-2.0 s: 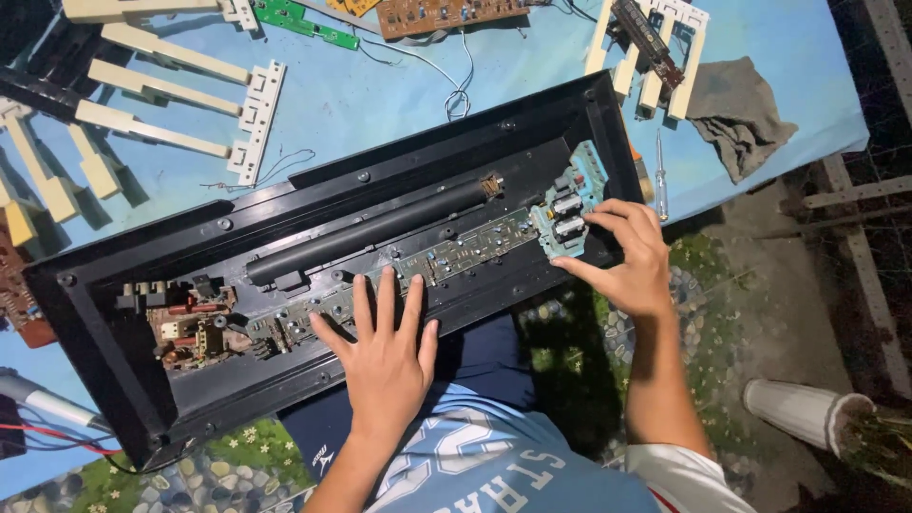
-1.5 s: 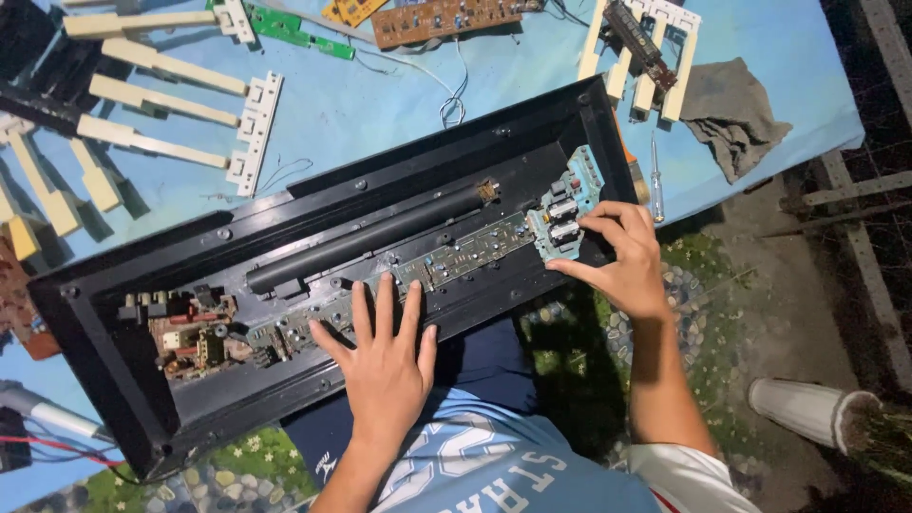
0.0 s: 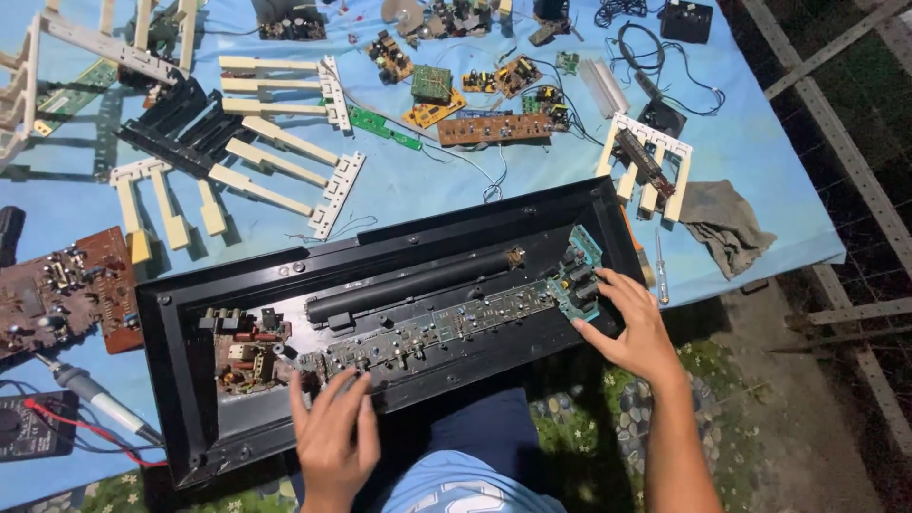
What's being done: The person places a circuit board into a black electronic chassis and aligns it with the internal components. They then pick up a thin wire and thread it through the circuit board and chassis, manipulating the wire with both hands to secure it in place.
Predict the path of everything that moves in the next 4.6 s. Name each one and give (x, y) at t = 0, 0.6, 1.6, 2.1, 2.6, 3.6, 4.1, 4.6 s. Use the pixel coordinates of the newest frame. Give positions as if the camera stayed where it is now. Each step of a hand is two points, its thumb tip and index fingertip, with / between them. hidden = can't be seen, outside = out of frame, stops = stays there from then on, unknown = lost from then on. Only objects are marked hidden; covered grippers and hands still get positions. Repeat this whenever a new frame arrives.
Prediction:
left hand: (363, 400)/(367, 383) (344, 390)/(348, 375) (284, 450)/(286, 436) (135, 447)/(103, 437) (149, 420)/(135, 398) (140, 476)/(142, 450) (199, 459)/(170, 445) (214, 418)/(204, 407)
right hand: (578, 327)/(596, 289) (584, 324)/(593, 279) (580, 320)/(594, 275) (308, 389)/(286, 342) (254, 378)/(221, 339) (438, 400)/(440, 395) (489, 422)/(489, 422) (543, 476)/(546, 477)

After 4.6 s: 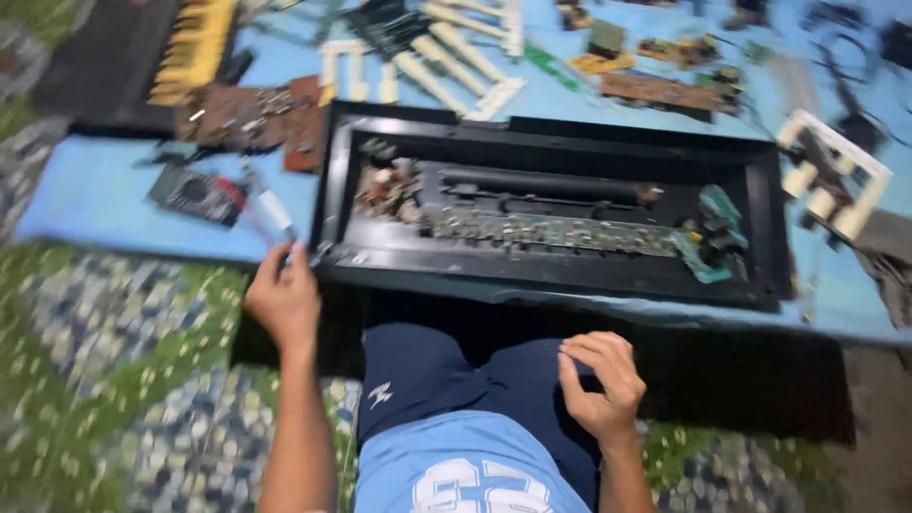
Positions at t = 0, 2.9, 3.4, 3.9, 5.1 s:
thin white wire: hidden (721, 83) outside (683, 105) (602, 281)
right hand: (564, 359)/(566, 354) (715, 91)/(711, 79) outside/(783, 1) (686, 86)/(689, 79) (611, 286)/(612, 281)

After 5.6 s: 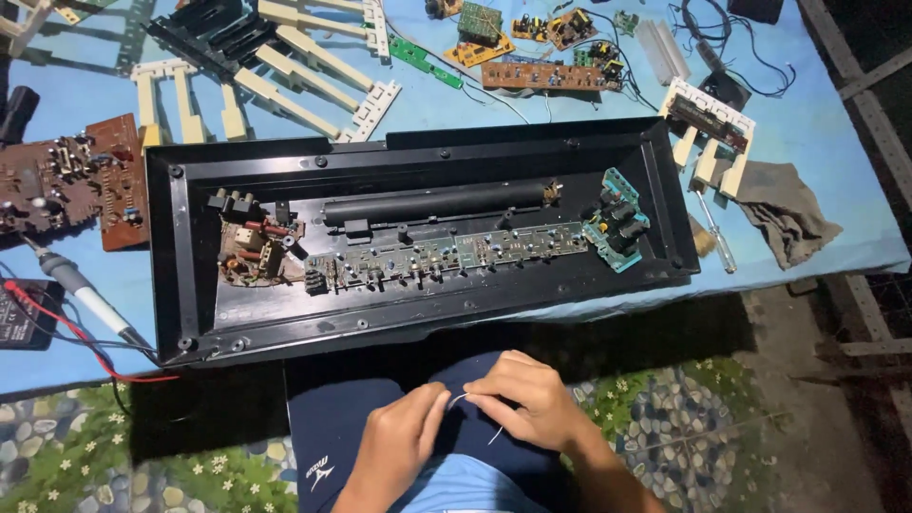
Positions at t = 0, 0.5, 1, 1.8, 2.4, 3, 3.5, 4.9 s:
thin white wire: (465, 396) (461, 409) (433, 400) (468, 403) (461, 397) (453, 395) (463, 389) (531, 174)
left hand: (443, 403)/(442, 394) (451, 420)/(456, 410) (401, 411)/(404, 405) (441, 421)/(438, 416) (431, 413)/(438, 400) (415, 409)/(422, 415) (416, 410)/(421, 421) (501, 186)/(489, 207)
right hand: (474, 401)/(469, 391) (465, 408)/(461, 400) (502, 389)/(496, 380) (484, 406)/(480, 402) (477, 401)/(470, 395) (491, 392)/(488, 386) (505, 385)/(503, 380) (556, 210)/(552, 205)

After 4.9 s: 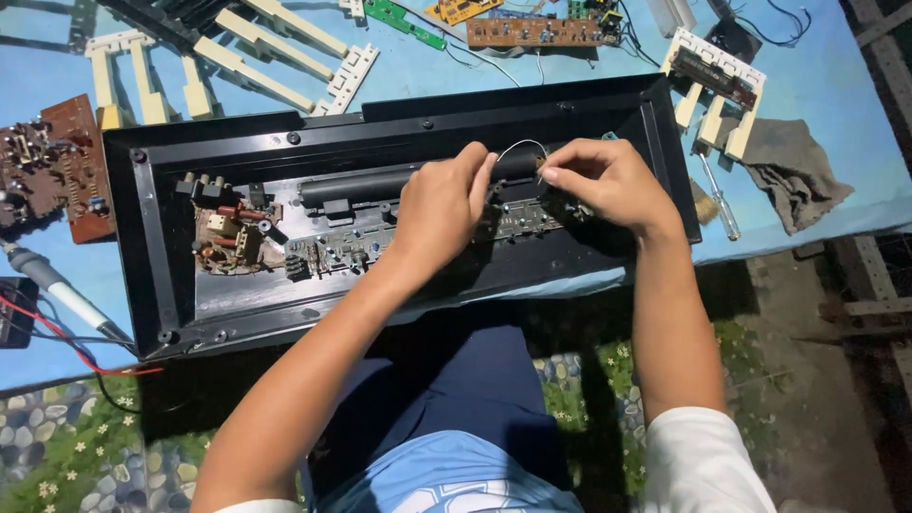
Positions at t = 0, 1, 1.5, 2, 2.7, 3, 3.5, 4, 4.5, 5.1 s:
thin white wire: (523, 143) (511, 138) (513, 139) (452, 148) (463, 153) (479, 162) (545, 160) (597, 169) (638, 177) (546, 167)
left hand: (488, 159)/(477, 182) (457, 167)/(466, 194) (458, 187)/(471, 194) (443, 195)/(455, 191) (422, 212)/(436, 188) (429, 187)/(407, 150) (520, 178)/(528, 171) (568, 193)/(573, 187) (603, 196)/(605, 189) (515, 177)/(524, 174)
right hand: (551, 181)/(546, 176) (539, 168)/(532, 165) (542, 167)/(536, 167) (533, 169)/(536, 150) (495, 195)/(489, 199) (518, 183)/(511, 183) (568, 184)/(562, 180) (628, 183)/(626, 178) (670, 182)/(670, 177) (576, 184)/(575, 183)

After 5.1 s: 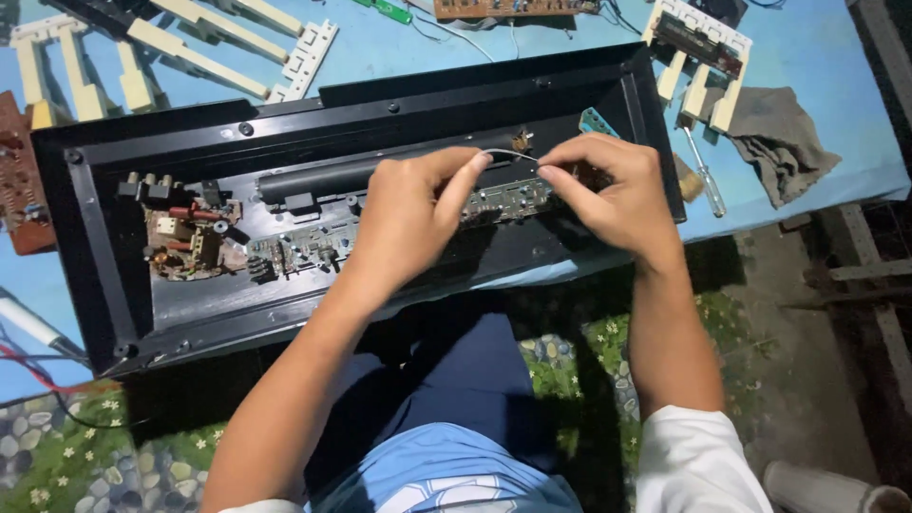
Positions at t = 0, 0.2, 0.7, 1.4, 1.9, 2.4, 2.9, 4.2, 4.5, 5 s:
thin white wire: (510, 152) (473, 140) (466, 160) (481, 168) (405, 179) (395, 177) (397, 188) (392, 181) (391, 185) (422, 210)
left hand: (475, 166)/(487, 162) (441, 174)/(457, 172) (431, 183)/(433, 194) (449, 195)/(437, 216) (376, 197)/(363, 230) (370, 202)/(360, 234) (368, 212)/(361, 237) (367, 201)/(352, 226) (369, 208)/(352, 238) (395, 234)/(381, 255)
right hand: (544, 169)/(543, 168) (507, 167)/(504, 165) (505, 187)/(501, 183) (519, 187)/(515, 179) (448, 212)/(438, 204) (429, 207)/(425, 205) (432, 214)/(432, 211) (430, 201)/(427, 194) (427, 208)/(424, 201) (456, 225)/(454, 221)

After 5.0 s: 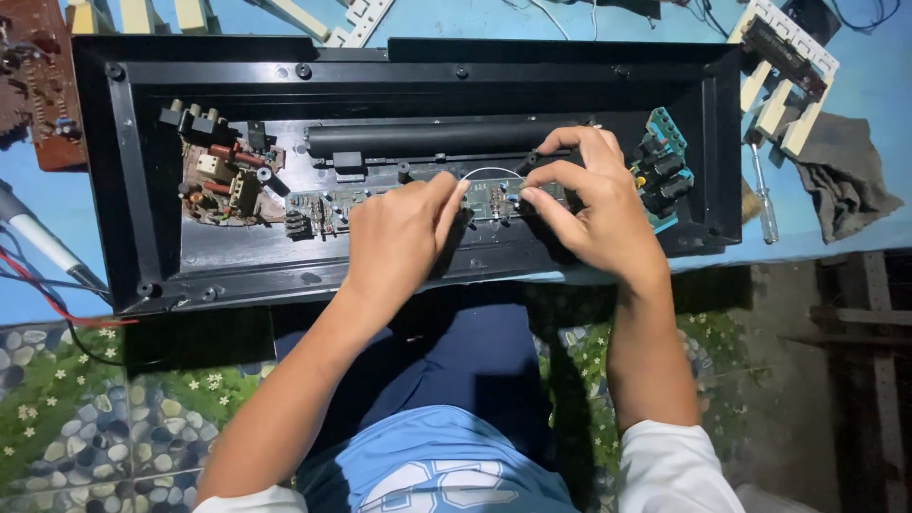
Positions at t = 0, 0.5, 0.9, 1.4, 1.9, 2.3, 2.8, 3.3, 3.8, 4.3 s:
thin white wire: (493, 168) (491, 185) (479, 186) (483, 182) (486, 177) (508, 174) (525, 181) (516, 181) (519, 183) (503, 181)
left hand: (459, 190)/(438, 211) (435, 194)/(427, 204) (426, 197)/(414, 206) (432, 195)/(417, 206) (441, 185)/(422, 201) (468, 191)/(456, 200) (488, 195)/(476, 200) (485, 194)/(477, 197) (486, 194)/(478, 197) (464, 191)/(450, 203)
right hand: (527, 191)/(525, 187) (527, 183)/(531, 183) (520, 185)/(522, 184) (525, 184)/(521, 181) (523, 185)/(522, 184) (531, 189)/(532, 188) (547, 193)/(544, 190) (541, 194)/(540, 191) (543, 193)/(542, 192) (539, 185)/(536, 184)

